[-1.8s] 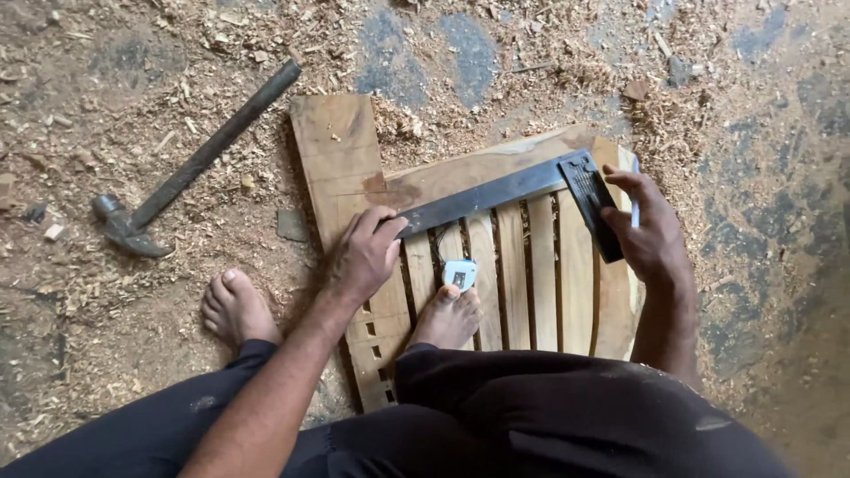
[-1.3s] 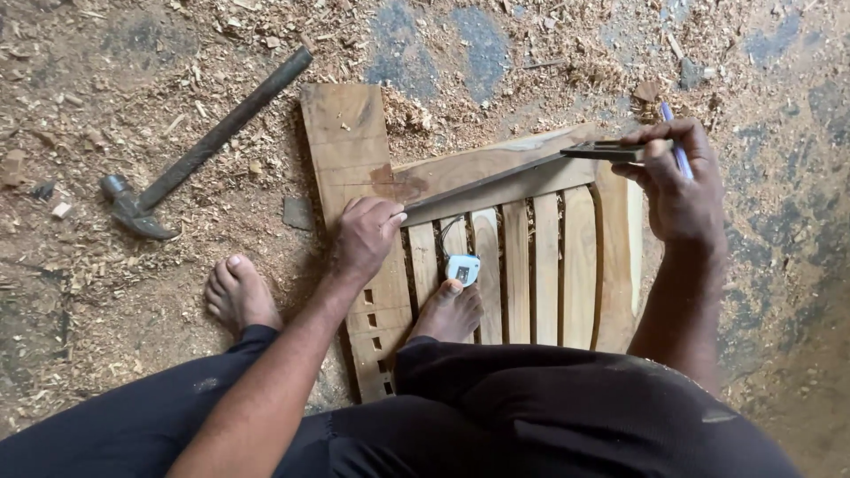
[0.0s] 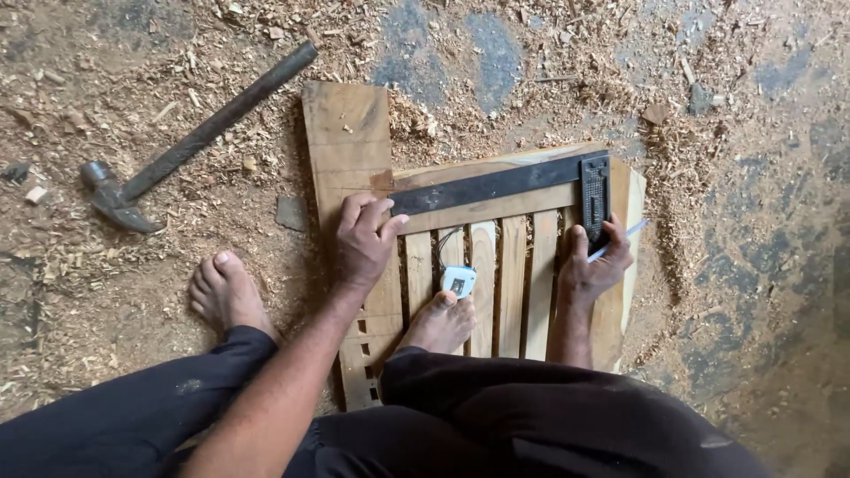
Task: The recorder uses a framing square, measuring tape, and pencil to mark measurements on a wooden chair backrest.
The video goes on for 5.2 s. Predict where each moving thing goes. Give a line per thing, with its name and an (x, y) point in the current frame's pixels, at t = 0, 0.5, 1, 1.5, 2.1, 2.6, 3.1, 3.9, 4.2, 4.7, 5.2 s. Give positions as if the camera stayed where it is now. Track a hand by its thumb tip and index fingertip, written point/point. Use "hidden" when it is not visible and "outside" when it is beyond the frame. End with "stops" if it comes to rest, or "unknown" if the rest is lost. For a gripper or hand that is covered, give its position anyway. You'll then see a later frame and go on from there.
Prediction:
blue and white pen: (616, 240) (616, 238) (617, 236) (617, 236) (618, 235) (619, 234) (602, 205) (531, 177) (529, 178) (538, 171) (426, 175)
left hand: (408, 220)/(391, 204) (410, 216)/(389, 204) (412, 219)/(392, 206) (412, 219)/(392, 205) (408, 212)/(392, 207) (410, 211)/(393, 205) (412, 212)/(395, 206) (415, 215)/(397, 202) (481, 230)/(493, 194) (481, 224)/(489, 192) (474, 226)/(479, 205)
right hand: (578, 230)/(605, 224) (579, 225)/(602, 221) (583, 223)/(598, 221) (582, 223)/(597, 222) (584, 223)/(601, 221) (585, 221)/(603, 219) (554, 208)/(574, 201) (508, 200)/(510, 189) (506, 199)/(509, 187) (521, 194)/(519, 178) (415, 194)/(400, 178)

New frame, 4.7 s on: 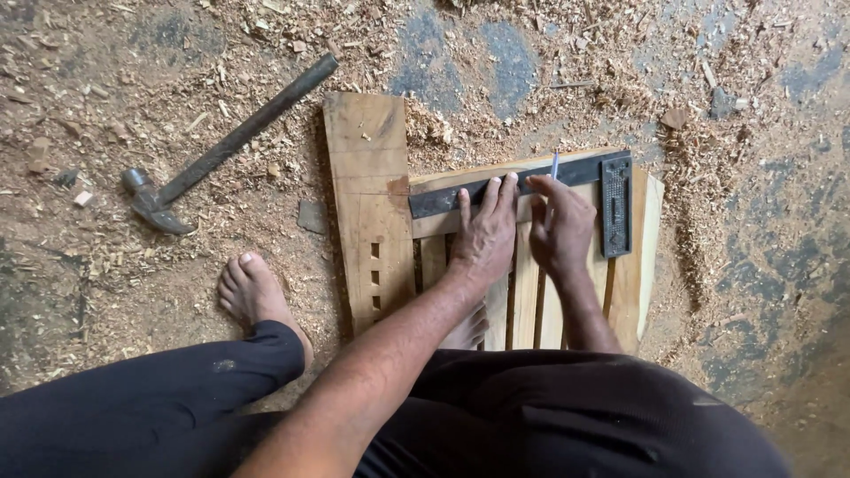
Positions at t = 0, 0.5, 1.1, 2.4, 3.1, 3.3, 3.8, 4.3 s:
black metal try square: (529, 179) (536, 173) (534, 173) (504, 180) (555, 168) (507, 185) (524, 177) (529, 174)
blue and white pen: (554, 173) (443, 177) (444, 181) (515, 163) (486, 174) (530, 157) (614, 142) (582, 155)
right hand: (537, 195)/(535, 179) (432, 195)/(418, 180) (433, 197)/(422, 182) (500, 175)/(498, 164) (474, 185)/(470, 172) (505, 171)/(505, 166) (586, 144)/(583, 136) (563, 164)/(564, 157)

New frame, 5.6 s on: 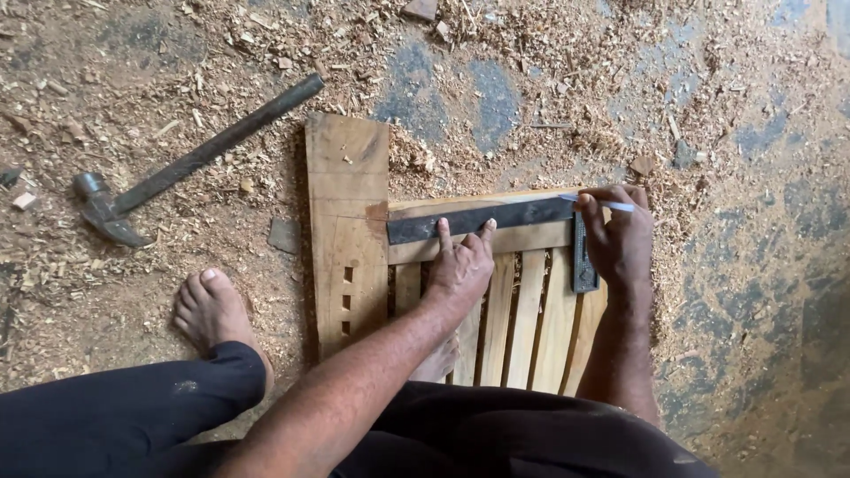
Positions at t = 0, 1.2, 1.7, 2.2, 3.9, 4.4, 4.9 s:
black metal try square: (505, 215) (547, 244) (653, 370) (601, 434) hidden hidden outside
blue and white pen: (600, 203) (627, 280) (605, 446) outside hidden hidden outside
white and blue tape measure: (446, 323) (446, 323) (446, 323) (446, 323) (493, 379) (402, 402) (394, 405)
left hand: (466, 256)/(487, 223) (497, 292)/(521, 258) (464, 187)/(474, 176) (417, 318)/(437, 319) (452, 353)/(486, 362) (366, 378)/(398, 392) (348, 383)/(394, 397)
right hand: (583, 193)/(584, 195) (599, 274)/(640, 262) (602, 422)/(608, 430) outside unknown

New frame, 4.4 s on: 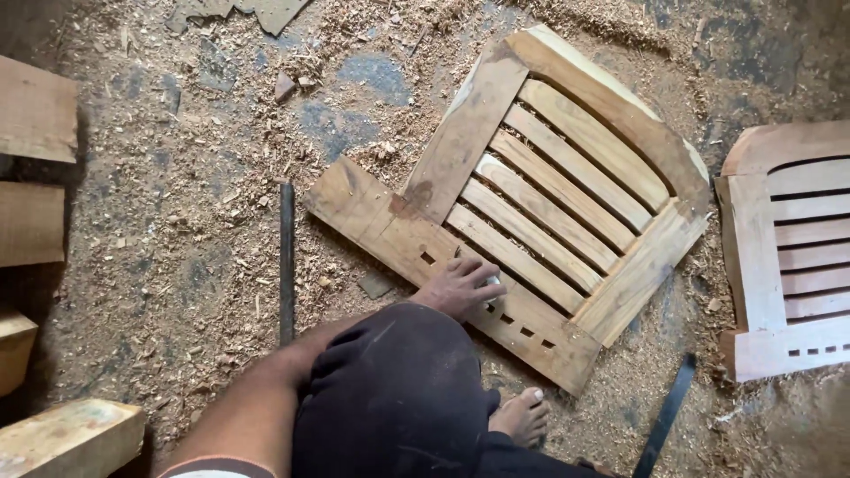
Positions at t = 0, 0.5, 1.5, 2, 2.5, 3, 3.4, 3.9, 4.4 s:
blue and white pen: hidden outside (662, 369) (668, 354) (665, 354) (660, 334) (666, 337) (670, 346) (677, 314)
white and blue tape measure: (490, 284) (491, 290) (477, 263) (475, 264) (472, 262) (472, 260) (470, 264) (471, 264) (465, 268)
left hand: (481, 309)/(502, 291) (477, 323)/(505, 296) (481, 283)/(488, 260) (479, 283)/(488, 261) (479, 280)/(486, 259) (482, 278)/(487, 257) (480, 283)/(487, 258) stops

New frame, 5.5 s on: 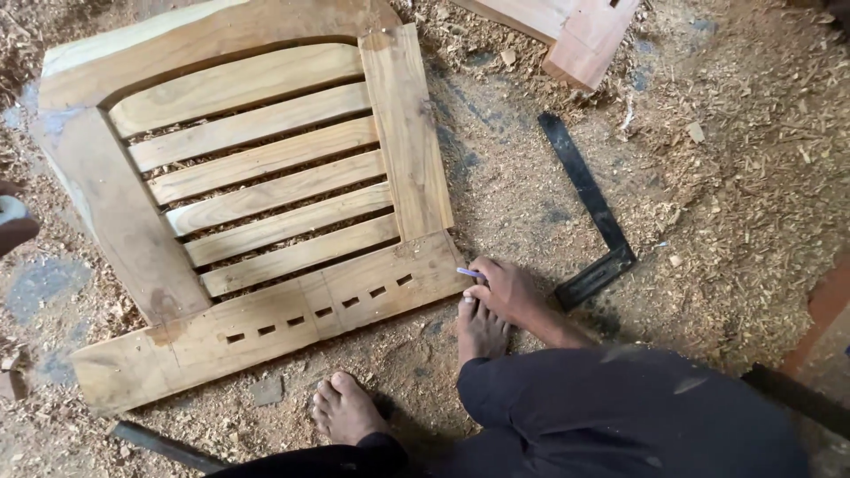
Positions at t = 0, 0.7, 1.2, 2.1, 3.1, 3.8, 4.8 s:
blue and white pen: (470, 274) (477, 261) (477, 266) (497, 251) (628, 200) (681, 128) (632, 122)
white and blue tape measure: hidden outside outside (253, 190) (628, 215) (644, 168) (604, 159)
pinkish slatted wooden chair backrest: (571, 24) (571, 24) (571, 24) (571, 24) (571, 24) (571, 24) outside
right hand: (472, 287)/(479, 272) (471, 280)/(483, 271) (468, 285)/(479, 271) (478, 250)/(462, 248) (613, 215)/(640, 203) (649, 146)/(647, 151) (601, 133)/(599, 135)

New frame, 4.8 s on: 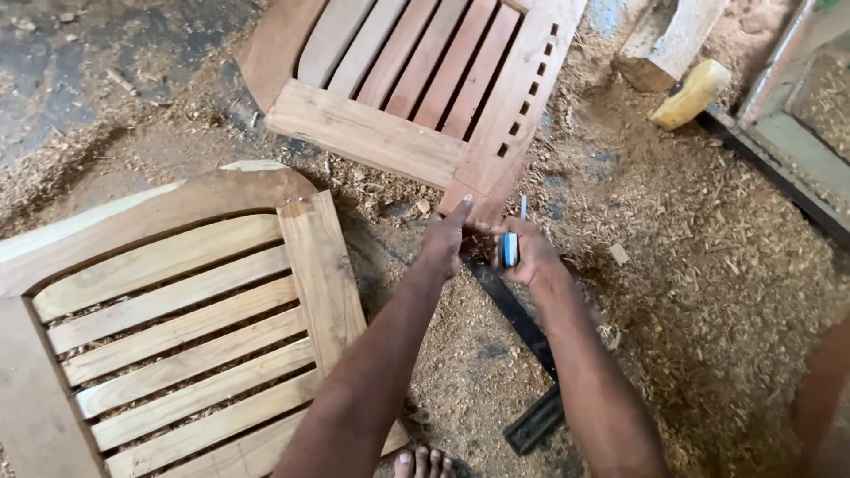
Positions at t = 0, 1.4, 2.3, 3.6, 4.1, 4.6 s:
black metal try square: (529, 332) (529, 332) (529, 332) (529, 332) (555, 339) (556, 345)
blue and white pen: (523, 210) (475, 319) (593, 342) (709, 352) (590, 396) (612, 386)
white and blue tape measure: (509, 250) (450, 361) hidden (556, 459) hidden hidden
pinkish slatted wooden chair backrest: (418, 66) (191, 343) (236, 377) stops
left hand: (467, 204)/(448, 216) outside outside/(76, 469) (558, 449)/(572, 426) (428, 399)/(416, 370) (441, 389)/(432, 353)
right hand: (497, 226)/(498, 227) (444, 334)/(448, 336) (585, 353)/(603, 332) (688, 367)/(671, 360) (567, 397)/(580, 410) (585, 414)/(606, 416)

